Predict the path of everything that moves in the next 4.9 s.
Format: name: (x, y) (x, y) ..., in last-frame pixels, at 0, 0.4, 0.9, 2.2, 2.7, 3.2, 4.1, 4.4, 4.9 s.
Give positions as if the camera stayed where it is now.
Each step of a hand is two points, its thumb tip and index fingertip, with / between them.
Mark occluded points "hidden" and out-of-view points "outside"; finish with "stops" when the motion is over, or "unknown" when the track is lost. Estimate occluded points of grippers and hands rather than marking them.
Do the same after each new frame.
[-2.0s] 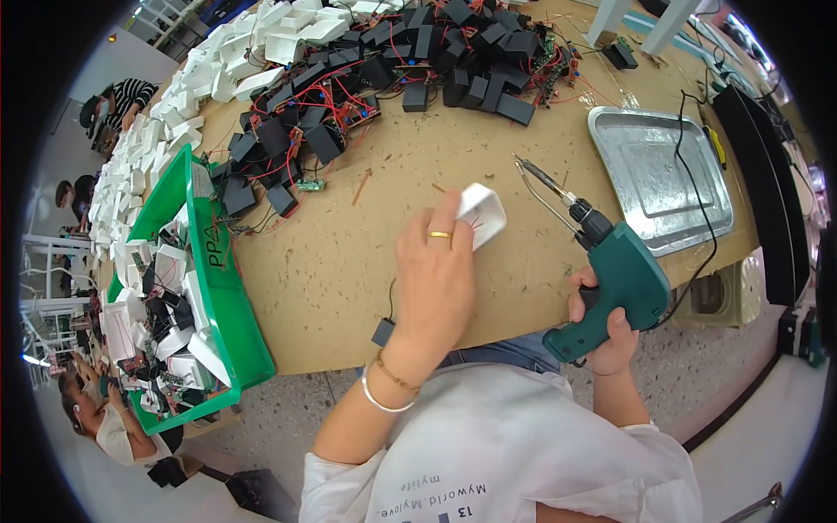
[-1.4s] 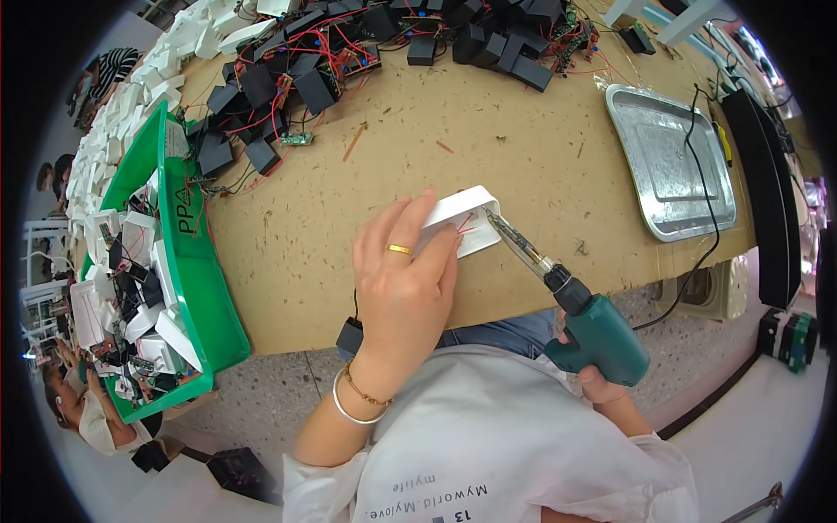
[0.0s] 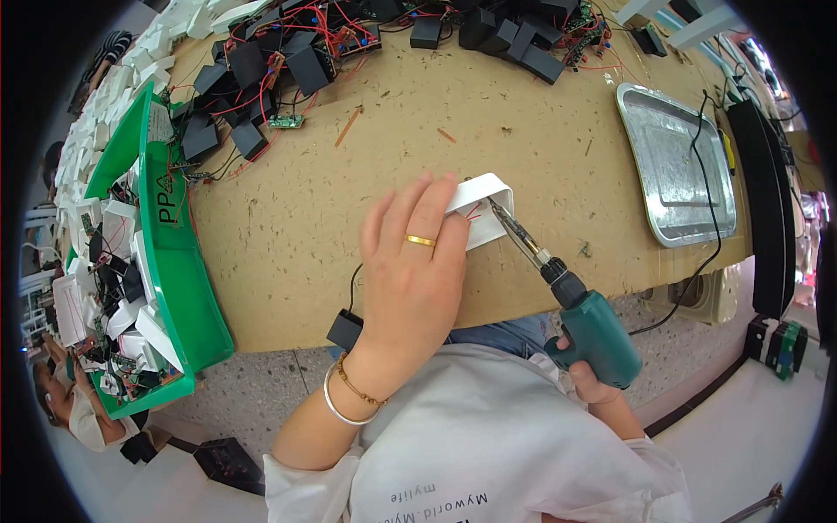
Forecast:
green soldering gun: (596, 333) (596, 334) (596, 333) (596, 328) (598, 328) (602, 324) (608, 320) stops
right hand: (566, 364)/(562, 342) (564, 367)/(562, 344) (565, 365)/(563, 342) (564, 365)/(584, 300) (559, 365)/(584, 299) (571, 353)/(575, 343) (580, 356)/(578, 331) (582, 355)/(580, 335) (579, 352)/(580, 337)

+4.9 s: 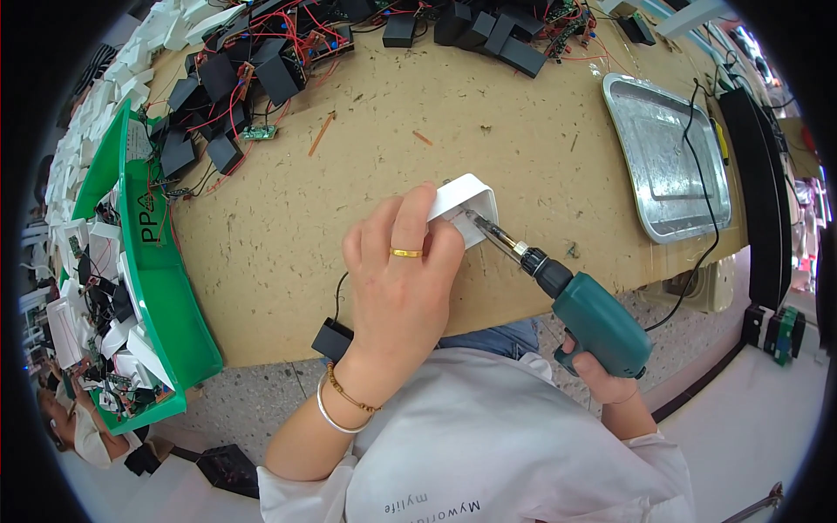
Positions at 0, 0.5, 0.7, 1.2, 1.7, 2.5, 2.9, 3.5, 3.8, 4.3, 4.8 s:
green soldering gun: (599, 320) (605, 322) (608, 325) (613, 330) (612, 331) (613, 331) (615, 330) (617, 326) (625, 329) (625, 328) (608, 321)
white plastic case: (452, 217) (451, 216) (450, 216) (447, 216) (439, 223) (440, 221) (453, 213) (468, 199) (481, 204) (476, 200) (475, 199)
black module with wires: (332, 340) (333, 340) (333, 339) (327, 334) (326, 334) (323, 336) (332, 329) (341, 315) stops
left hand: (437, 249)/(438, 243) (434, 249)/(437, 243) (434, 245)/(436, 236) (445, 248)/(440, 226) (420, 264)/(404, 263) (422, 250)/(409, 252) (442, 233)/(431, 232) (448, 217)/(448, 201) (459, 237)/(459, 226) (462, 215)/(457, 202) (462, 216)/(457, 200)
right hand: (569, 355)/(570, 339) (575, 359)/(571, 332) (579, 362)/(573, 320) (589, 369)/(580, 307) (587, 369)/(576, 318) (586, 368)/(576, 317) (588, 367)/(578, 316) (587, 364)/(583, 305) (597, 376)/(579, 310) (606, 374)/(578, 312) (575, 354)/(573, 316)

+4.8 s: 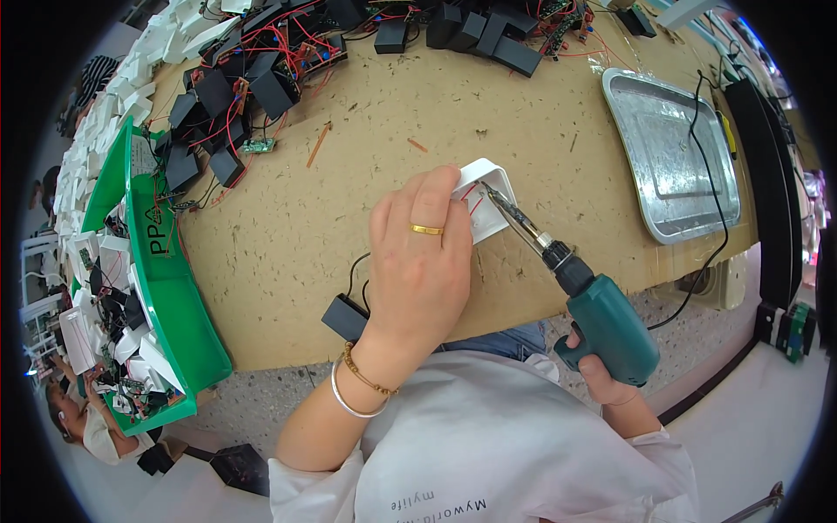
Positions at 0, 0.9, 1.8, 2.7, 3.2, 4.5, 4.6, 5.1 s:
green soldering gun: (611, 326) (610, 317) (618, 320) (635, 313) (638, 270) (636, 281) stops
white plastic case: (471, 205) (475, 206) (476, 205) (458, 211) (56, 299) (74, 288) stops
black module with wires: (344, 318) (345, 319) (346, 319) (325, 319) hidden hidden hidden hidden
white plastic case: hidden hidden hidden hidden hidden (338, 98) (370, 120) (425, 155)
left hand: (459, 223)/(452, 208) (457, 219)/(463, 212) (461, 225)/(456, 208) (452, 252)/(436, 197) (66, 298)/(43, 310) (320, 97)/(321, 49) (369, 123)/(366, 66) (363, 186)/(397, 129)
right hand: (576, 359)/(575, 320) (576, 352)/(575, 317) (584, 355)/(581, 308) (614, 364)/(587, 302) (626, 312)/(601, 262) (620, 323)/(591, 271) stops

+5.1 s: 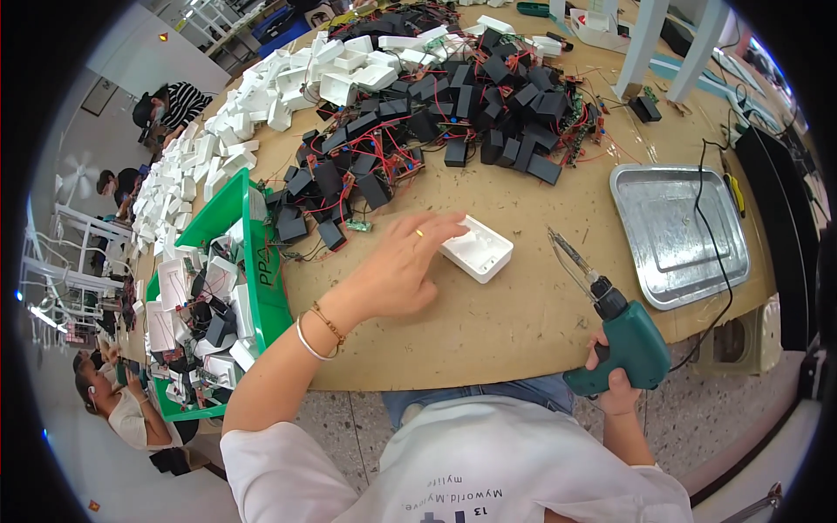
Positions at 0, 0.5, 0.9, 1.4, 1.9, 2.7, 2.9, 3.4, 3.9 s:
green soldering gun: (634, 340) (634, 339) (632, 337) (631, 336) (631, 330) (633, 332) (630, 334) (617, 304) (613, 315)
white plastic case: (475, 248) (472, 247) (456, 231) stops
black module with wires: hidden hidden hidden (329, 177) (252, 168) (376, 313) (379, 309) (486, 383) (476, 389)
left hand: (431, 267)/(456, 228) (454, 265)/(452, 244) (400, 142)/(392, 138) (323, 89)/(325, 92) (221, 89)/(231, 91) (442, 211)/(444, 217) (438, 201)/(441, 211) (516, 329)/(523, 332) (511, 341)/(508, 338)
right hand: (615, 375)/(598, 335) (617, 372)/(599, 334) (616, 369)/(598, 331) (615, 367)/(598, 330) (615, 363)/(601, 325) (615, 364)/(600, 324) (614, 369)/(598, 328) (537, 346)/(557, 294) (528, 327)/(539, 303)

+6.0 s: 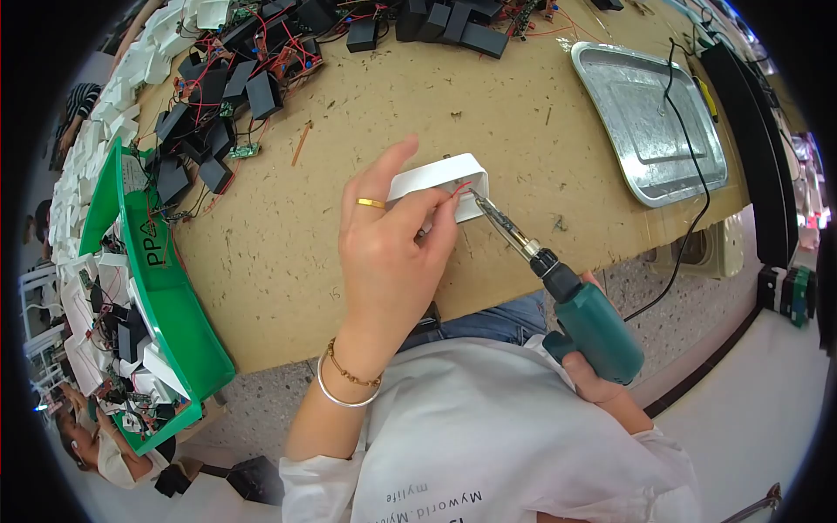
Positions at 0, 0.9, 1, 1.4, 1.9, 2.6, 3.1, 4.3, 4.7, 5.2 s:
green soldering gun: (596, 329) (576, 315) (576, 315) (574, 315) (584, 309) (591, 305) (591, 304) (591, 305) (591, 306) (596, 315)
right hand: (565, 355)/(563, 313) (538, 342)/(543, 318) (537, 342)/(543, 318) (536, 342)/(544, 308) (542, 341)/(549, 329) (546, 340)/(565, 280) (548, 337)/(569, 275) (549, 338)/(563, 286) (548, 340)/(561, 288) (555, 345)/(566, 291)

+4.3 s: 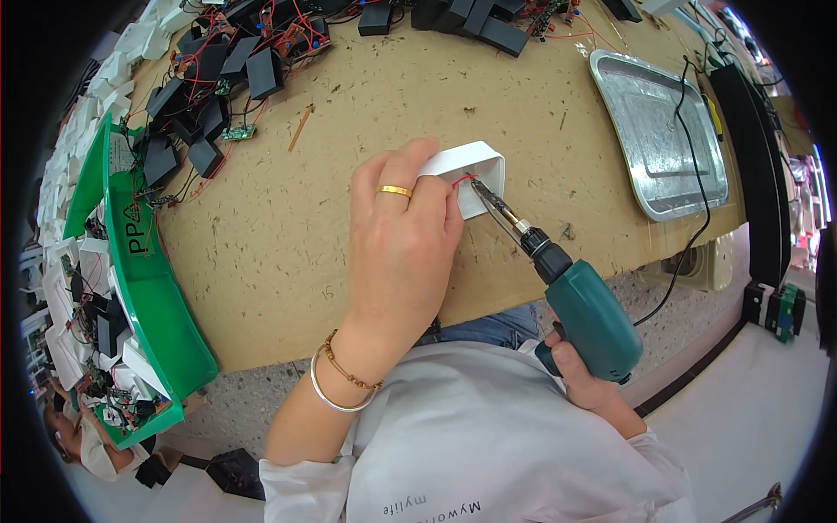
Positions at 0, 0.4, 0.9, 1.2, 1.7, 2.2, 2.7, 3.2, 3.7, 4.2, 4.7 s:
green soldering gun: (591, 315) (591, 317) (594, 325) (595, 325) (592, 326) (594, 326) (591, 324) (592, 325) (588, 322) (625, 364) (625, 359)
white plastic case: (458, 182) (458, 182) (457, 182) (456, 182) (454, 179) (460, 180) (458, 178) (457, 179) (445, 179) (439, 188) (439, 188)
left hand: (445, 199)/(439, 185) (445, 199)/(440, 185) (448, 201)/(445, 189) (448, 202)/(445, 186) (452, 199)/(443, 190) (454, 193)/(444, 188) (461, 193)/(448, 183) (447, 190)/(441, 186) (455, 206)/(453, 194) (463, 198)/(461, 184) (452, 201)/(455, 187)
right hand: (547, 346)/(563, 294) (546, 349)/(561, 296) (552, 354)/(565, 299) (553, 354)/(560, 306) (552, 353)/(553, 328) (549, 351)/(551, 336) (547, 349)/(551, 338) (547, 352)/(550, 341) (546, 349)/(552, 338) (569, 394)/(591, 330) (587, 369)/(585, 346)

